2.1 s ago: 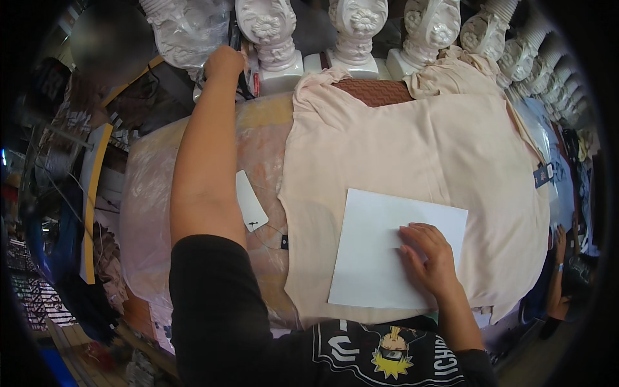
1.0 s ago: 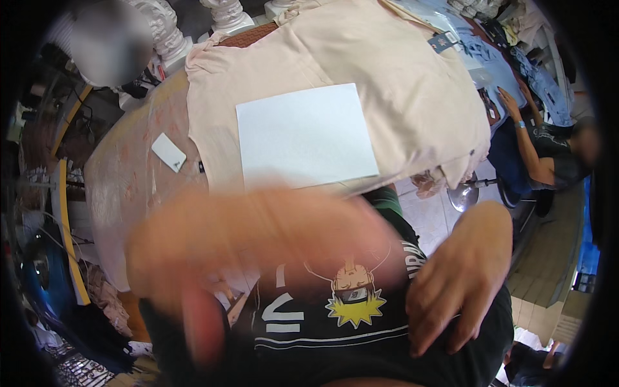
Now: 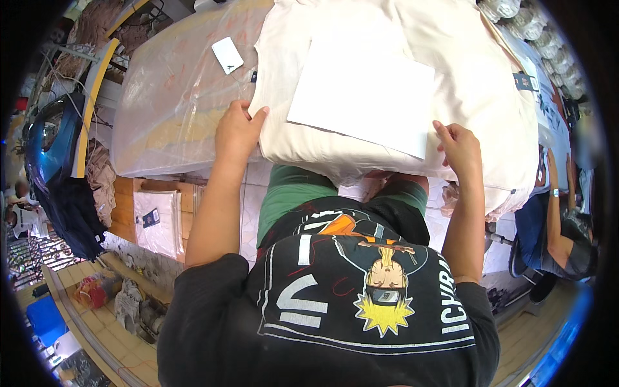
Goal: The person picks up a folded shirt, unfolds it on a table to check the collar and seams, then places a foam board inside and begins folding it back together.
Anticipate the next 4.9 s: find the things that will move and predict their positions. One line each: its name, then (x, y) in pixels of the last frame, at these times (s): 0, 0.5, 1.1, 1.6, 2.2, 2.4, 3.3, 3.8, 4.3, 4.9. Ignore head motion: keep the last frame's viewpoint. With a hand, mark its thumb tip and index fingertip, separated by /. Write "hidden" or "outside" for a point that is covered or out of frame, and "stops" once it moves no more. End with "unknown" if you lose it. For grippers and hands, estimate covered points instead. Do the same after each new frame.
white and grey folding board: (365, 95) (353, 89) (325, 37) (332, 63) (328, 79) (328, 76) (323, 79) stops
left hand: (264, 112)/(245, 107) (271, 96)/(260, 85) (230, 36)/(237, 31) (267, 58)/(263, 60) (260, 78)/(256, 73) (259, 78)/(256, 75) (266, 88)/(260, 90) (262, 87)/(256, 91) (262, 87)/(256, 90) (257, 81)/(254, 85)
right hand: (434, 124)/(442, 141) (413, 105)/(428, 109) (410, 41)/(419, 12) (403, 59)/(408, 58) (393, 71)/(397, 72) (393, 71)/(399, 70) (393, 73)/(397, 71) (390, 75)/(396, 72) stops

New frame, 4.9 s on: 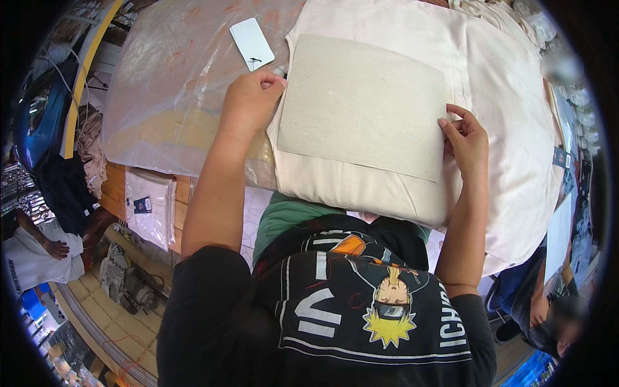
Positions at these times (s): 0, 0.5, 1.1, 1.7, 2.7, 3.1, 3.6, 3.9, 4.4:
left hand: (283, 83)/(278, 86) (287, 83)/(279, 85) (286, 79)/(280, 81) (289, 81)/(282, 85) (291, 78)/(285, 82) (284, 76)/(278, 79) (291, 99)/(279, 96) (271, 92)/(261, 91) (286, 108)/(274, 108)
right hand: (442, 121)/(445, 109) (444, 122)/(447, 110) (442, 122)/(446, 110) (441, 124)/(445, 113) (441, 119)/(446, 109) (442, 120)/(446, 110) (441, 121)/(444, 110) (451, 119)/(455, 111) (443, 124)/(446, 131)

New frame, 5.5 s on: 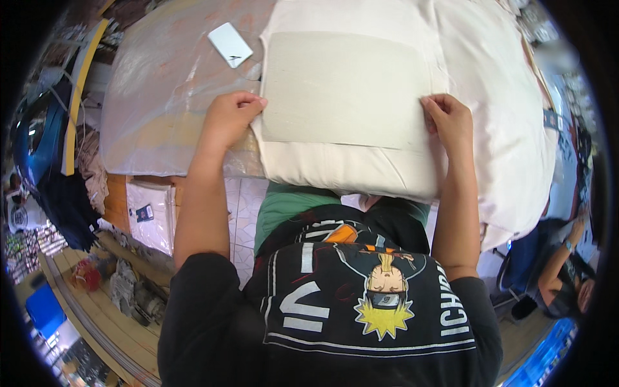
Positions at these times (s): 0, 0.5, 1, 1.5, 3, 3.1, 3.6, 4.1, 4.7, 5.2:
white and grey folding board: (346, 89) (331, 65) stops
cream long-sleeved shirt: (397, 95) (397, 95) (397, 95) (398, 89) (405, 95) (406, 91) (396, 76) (397, 81) (397, 87) (398, 71)
left hand: (264, 102)/(256, 105) (330, 123)/(337, 92) (319, 156)/(322, 129) (319, 189)/(304, 172) (219, 210)/(272, 175) (181, 170)/(248, 126) (248, 58)/(239, 67) (277, 85)/(261, 81) (290, 40)/(284, 40) (273, 38)/(257, 28)
right hand: (424, 100)/(425, 104) (524, 178)/(522, 176) (529, 223)/(525, 223) (533, 213)/(526, 212) (561, 191)/(559, 184) (566, 180)/(564, 172) (548, 132)/(546, 130) (544, 136)/(544, 132) (549, 122)/(547, 122) (545, 118)/(545, 119)

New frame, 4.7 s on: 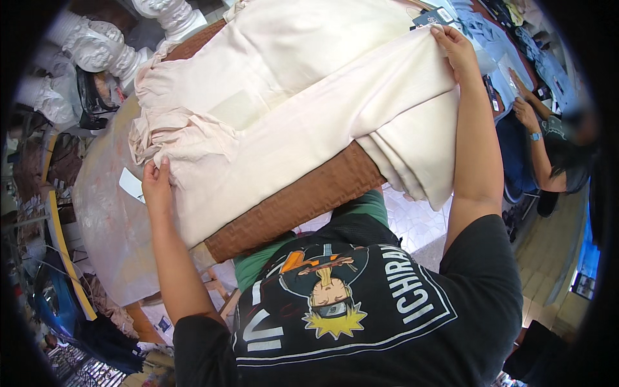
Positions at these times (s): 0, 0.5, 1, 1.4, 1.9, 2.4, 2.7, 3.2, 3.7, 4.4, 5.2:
cream long-sleeved shirt: (295, 106) (288, 92) (289, 88) (289, 88) (306, 81) (302, 100) (290, 99) (276, 102) (273, 98) (274, 100) (272, 110)
left hand: (165, 157)/(165, 155) (157, 160)/(144, 159) (271, 150)/(260, 119) (280, 148)/(264, 117) (203, 200)/(190, 185) (116, 141)/(104, 129) (118, 82)/(117, 62) (108, 76)/(123, 57) (134, 91)/(132, 77) (200, 129)/(182, 108) (202, 137)/(195, 126)
right hand: (431, 28)/(431, 28) (426, 26)/(429, 28) (434, 53)/(440, 36) (396, 45)/(402, 15) (150, 124)/(142, 125) (135, 74)/(131, 74) (129, 70)/(124, 68) (146, 53)/(144, 47) (147, 37)/(148, 26) (226, 95)/(231, 114) (270, 107)/(272, 97)

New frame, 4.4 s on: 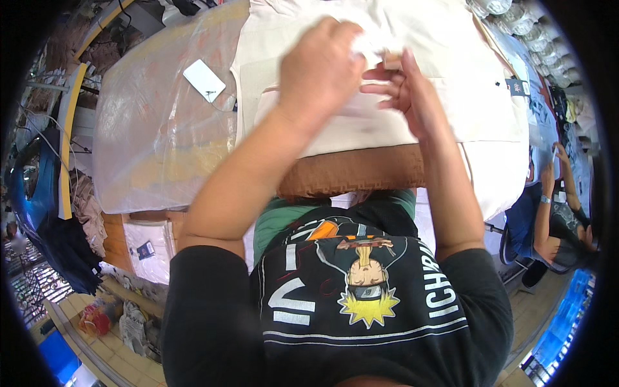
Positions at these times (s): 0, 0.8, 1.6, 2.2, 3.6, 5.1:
cream long-sleeved shirt: (377, 77) (373, 84) (373, 85) (365, 84) (363, 88) (391, 99)
left hand: (359, 57)/(355, 31) (317, 69)/(311, 57) (307, 85)/(304, 68) (338, 86)/(326, 58) outside (249, 151)/(235, 140)
right hand: (402, 50)/(375, 65) (418, 81)/(411, 74) (424, 79)/(427, 63) (371, 96)/(371, 69) (458, 28)/(457, 18) (522, 97)/(522, 89)

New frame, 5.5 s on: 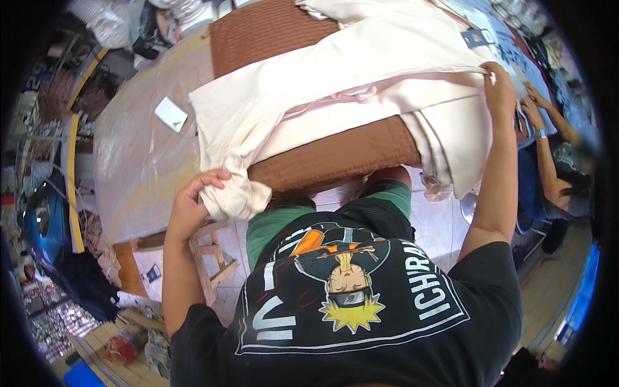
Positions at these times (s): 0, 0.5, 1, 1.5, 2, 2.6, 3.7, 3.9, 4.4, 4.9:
cream long-sleeved shirt: (339, 87) (347, 89) (338, 91) (343, 92) (356, 88) (337, 87) (337, 87) (333, 78) (350, 78) (346, 89)
left hand: (225, 202)/(222, 185) (221, 75)/(221, 67) (257, 67)/(244, 72) (248, 62)/(235, 65) (356, 84)/(346, 52) (363, 91)/(352, 55) (238, 223)/(226, 196) (239, 217)/(235, 201) (239, 69)/(247, 69) (251, 100)/(251, 84)
right hand: (486, 72)/(484, 65) (468, 37)/(473, 40) (454, 30)/(462, 38) (468, 31)/(478, 40) (469, 75)/(478, 85) (433, 48)/(439, 26) (319, 173)/(287, 139) (285, 204)/(251, 195) (316, 84)/(314, 77) (287, 94)/(296, 80)

